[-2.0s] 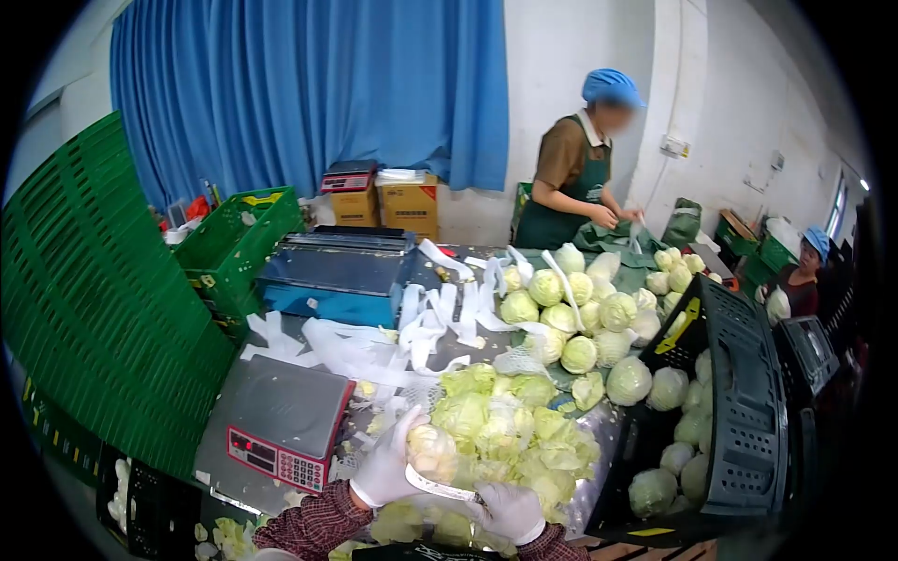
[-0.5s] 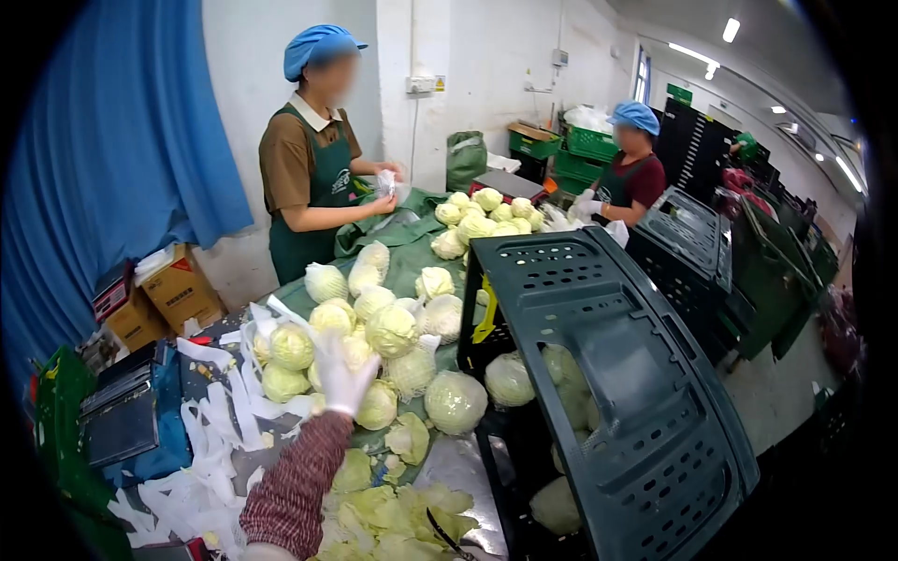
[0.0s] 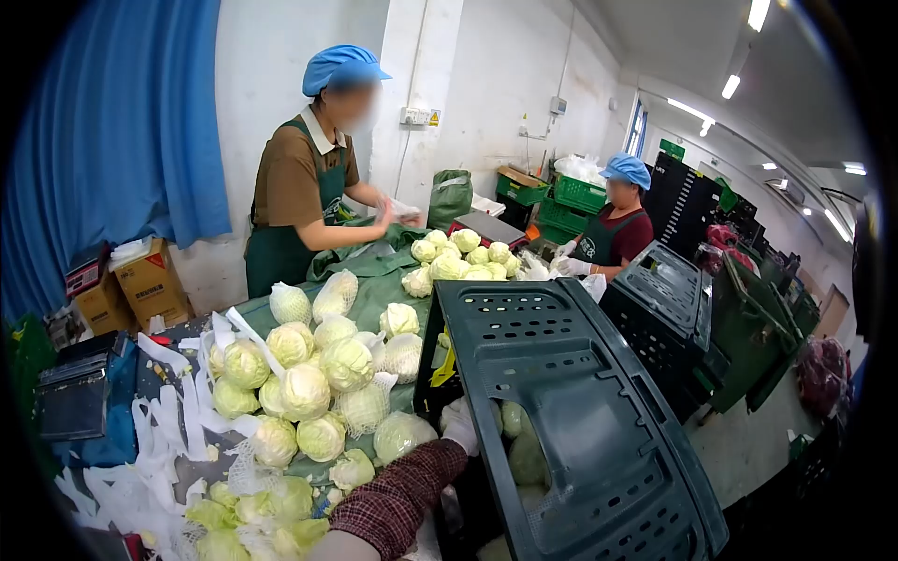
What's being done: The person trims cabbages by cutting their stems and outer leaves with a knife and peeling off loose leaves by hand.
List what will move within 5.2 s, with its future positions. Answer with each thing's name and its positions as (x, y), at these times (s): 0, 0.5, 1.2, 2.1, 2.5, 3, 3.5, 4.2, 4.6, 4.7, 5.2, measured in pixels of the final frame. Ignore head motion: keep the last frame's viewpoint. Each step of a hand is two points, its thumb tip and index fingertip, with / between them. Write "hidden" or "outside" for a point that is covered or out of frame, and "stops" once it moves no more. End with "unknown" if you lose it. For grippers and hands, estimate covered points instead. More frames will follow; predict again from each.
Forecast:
green cabbage: (444, 460) (417, 490) outside outside outside outside outside outside outside outside outside
white foam net with plastic wrap: (446, 461) (418, 497) outside outside outside outside hidden hidden hidden hidden hidden

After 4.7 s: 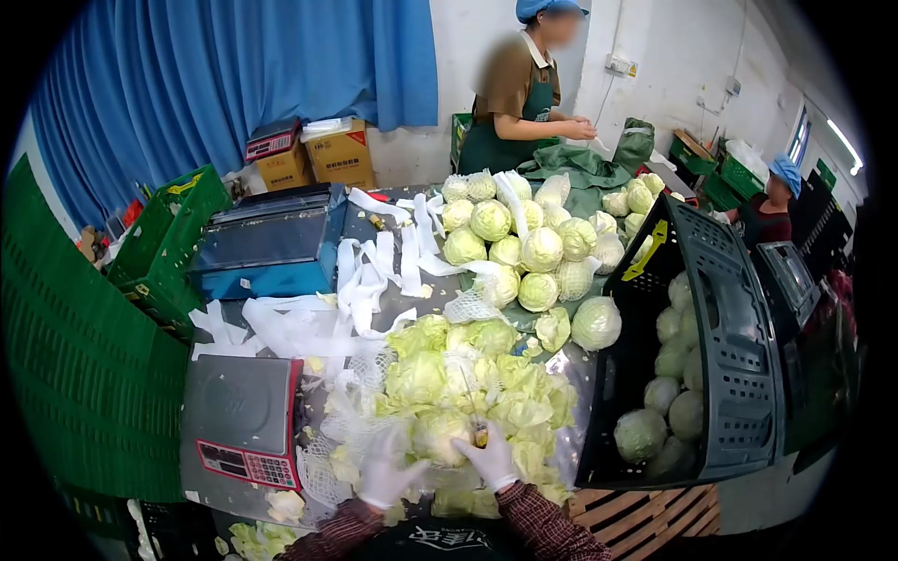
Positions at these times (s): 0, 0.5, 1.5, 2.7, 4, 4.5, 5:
curved knife with yellow handle: (473, 412) (456, 445) (450, 428) (455, 437) (436, 397) (432, 422) (433, 456)
green cabbage: (442, 436) (453, 434) (441, 458) (419, 451) (406, 447) (415, 443) (430, 442)
left hand: (433, 468)/(402, 429) (462, 460)/(425, 413) (449, 479)/(425, 436) (388, 452)/(414, 453) (421, 470)/(391, 421) (420, 464)/(391, 414) (441, 469)/(414, 419)
right hand: (455, 442)/(474, 425) (472, 466)/(483, 461) (451, 462)/(459, 425) (443, 461)/(458, 428) (449, 431)/(460, 415) (428, 457)/(440, 425) (446, 477)/(455, 474)

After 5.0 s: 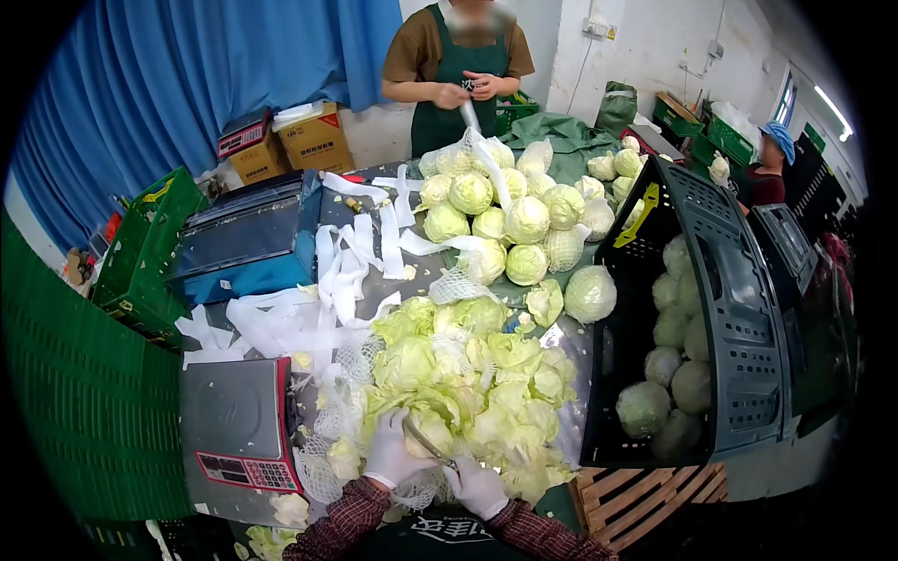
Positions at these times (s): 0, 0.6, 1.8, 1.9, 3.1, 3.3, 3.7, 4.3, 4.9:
curved knife with yellow handle: (429, 447) (456, 382) (359, 466) (366, 470) (468, 386) (417, 412) (410, 440) (425, 456) (513, 388)
green cabbage: (425, 433) (411, 454) (370, 449) (376, 445) (402, 424) (393, 430) (392, 438) (395, 446) (400, 454)
left hand: (439, 460)/(405, 411) (426, 487)/(384, 440) (349, 452)/(353, 425) (371, 462)/(354, 416) (387, 477)/(357, 414) (391, 461)/(361, 413) (401, 473)/(369, 417) (400, 485)/(371, 418) (399, 498)/(376, 425)
right hand: (444, 468)/(455, 464) (459, 418)/(472, 395) (400, 478)/(397, 445) (397, 470)/(389, 447) (426, 449)/(438, 399) (414, 461)/(426, 419) (431, 460)/(438, 434) (447, 474)/(457, 451) (470, 433)/(465, 421)

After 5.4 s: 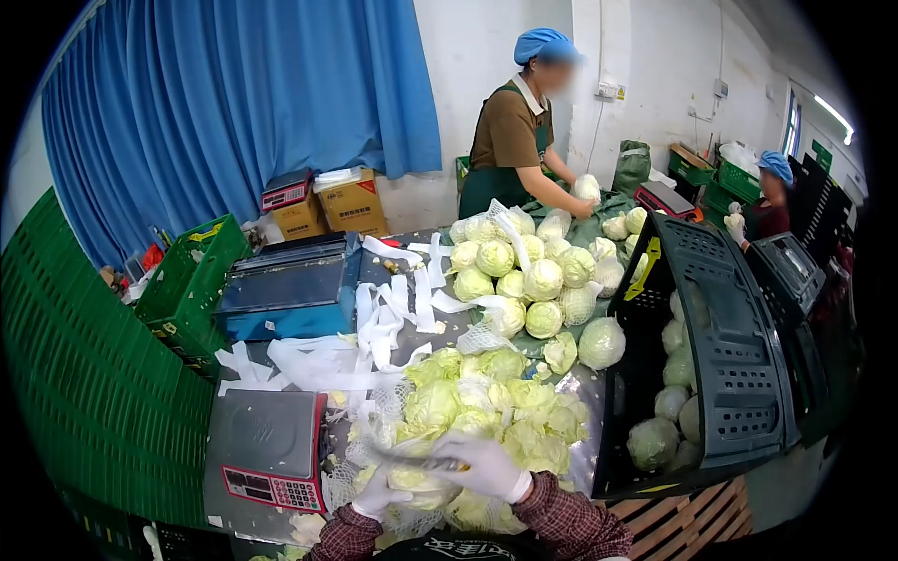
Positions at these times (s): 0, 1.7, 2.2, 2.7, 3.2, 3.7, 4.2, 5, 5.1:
curved knife with yellow handle: (418, 461) hidden hidden (593, 429) (490, 476) (488, 460) (495, 443) (503, 424) (509, 421)
green cabbage: (420, 473) hidden (437, 280) stops
green cabbage: (600, 342) (600, 342) (586, 354) (570, 367) (462, 471) (468, 473) (470, 454) (461, 460) (448, 463)
white foam net with plastic wrap: (600, 342) (600, 342) (586, 354) (570, 367) (462, 471) (468, 473) (470, 454) (461, 460) (452, 463)

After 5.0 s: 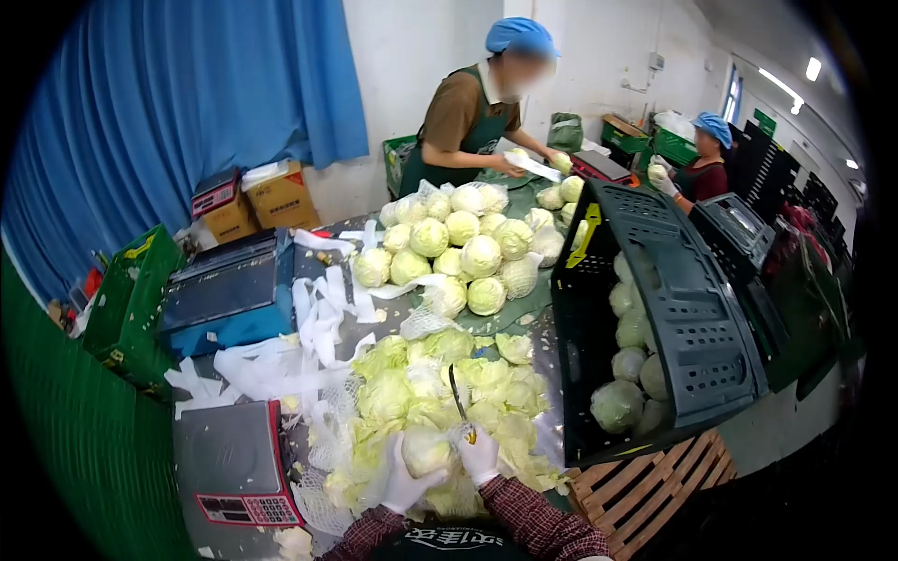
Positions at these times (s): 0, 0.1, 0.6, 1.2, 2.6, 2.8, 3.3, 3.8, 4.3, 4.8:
curved knife with yellow handle: (460, 407) (466, 403) (415, 425) (460, 384) (444, 408) (450, 391) (452, 405) (453, 414) (433, 459) (442, 420)
green cabbage: (425, 449) (413, 453) (416, 464) (425, 448) (415, 443) (435, 440) (390, 449) (420, 439) (432, 450) (440, 452)
white foam net with plastic wrap: (425, 449) (417, 453) (416, 464) (427, 440) (430, 449) (445, 455) (485, 420) hidden hidden hidden
left hand: (443, 474)/(397, 436) (427, 469)/(382, 439) (402, 453)/(392, 439) (426, 474)/(390, 449) (400, 472)/(401, 432) (412, 452)/(442, 427) (360, 444)/(402, 427) (438, 464)/(393, 426) (443, 475)/(400, 430) (451, 482)/(414, 430)
right hand: (452, 429)/(462, 426) (451, 428)/(455, 430) (422, 461)/(435, 436) (451, 417)/(453, 415) (425, 474)/(432, 468) (448, 469)/(450, 463) (521, 393)/(522, 377) (478, 444)/(482, 424) (454, 481)/(460, 455) (448, 447)/(465, 413)

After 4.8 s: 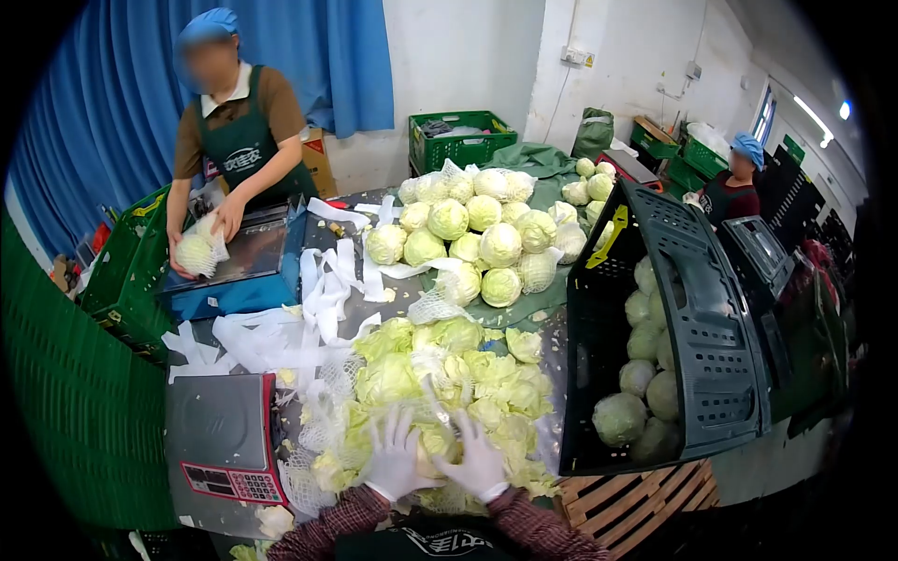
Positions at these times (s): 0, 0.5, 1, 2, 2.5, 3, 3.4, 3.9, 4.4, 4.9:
curved knife with yellow handle: (442, 417) (465, 369) (441, 453) (470, 377) (408, 434) (402, 419) (416, 425) (401, 431) (487, 389) (434, 429)
green cabbage: (435, 446) (418, 457) (430, 441) (416, 461) (397, 461) (403, 472) (378, 464) (391, 458) (405, 458) (419, 451)
left hand: (442, 480)/(411, 422) (416, 485)/(415, 438) (438, 470)/(412, 414) (423, 490)/(396, 435) (414, 486)/(381, 437) (409, 491)/(389, 445) (390, 481)/(352, 444) (413, 479)/(364, 440) (391, 462)/(397, 443) (428, 479)/(395, 423)
right hand: (445, 445)/(466, 412) (460, 401)/(474, 385) (453, 477)/(463, 449) (466, 409)/(481, 394) (415, 471)/(418, 437) (421, 447)/(425, 426) (413, 459)/(432, 436) (417, 470)/(434, 448) (467, 437)/(482, 406) (431, 463)/(450, 436)

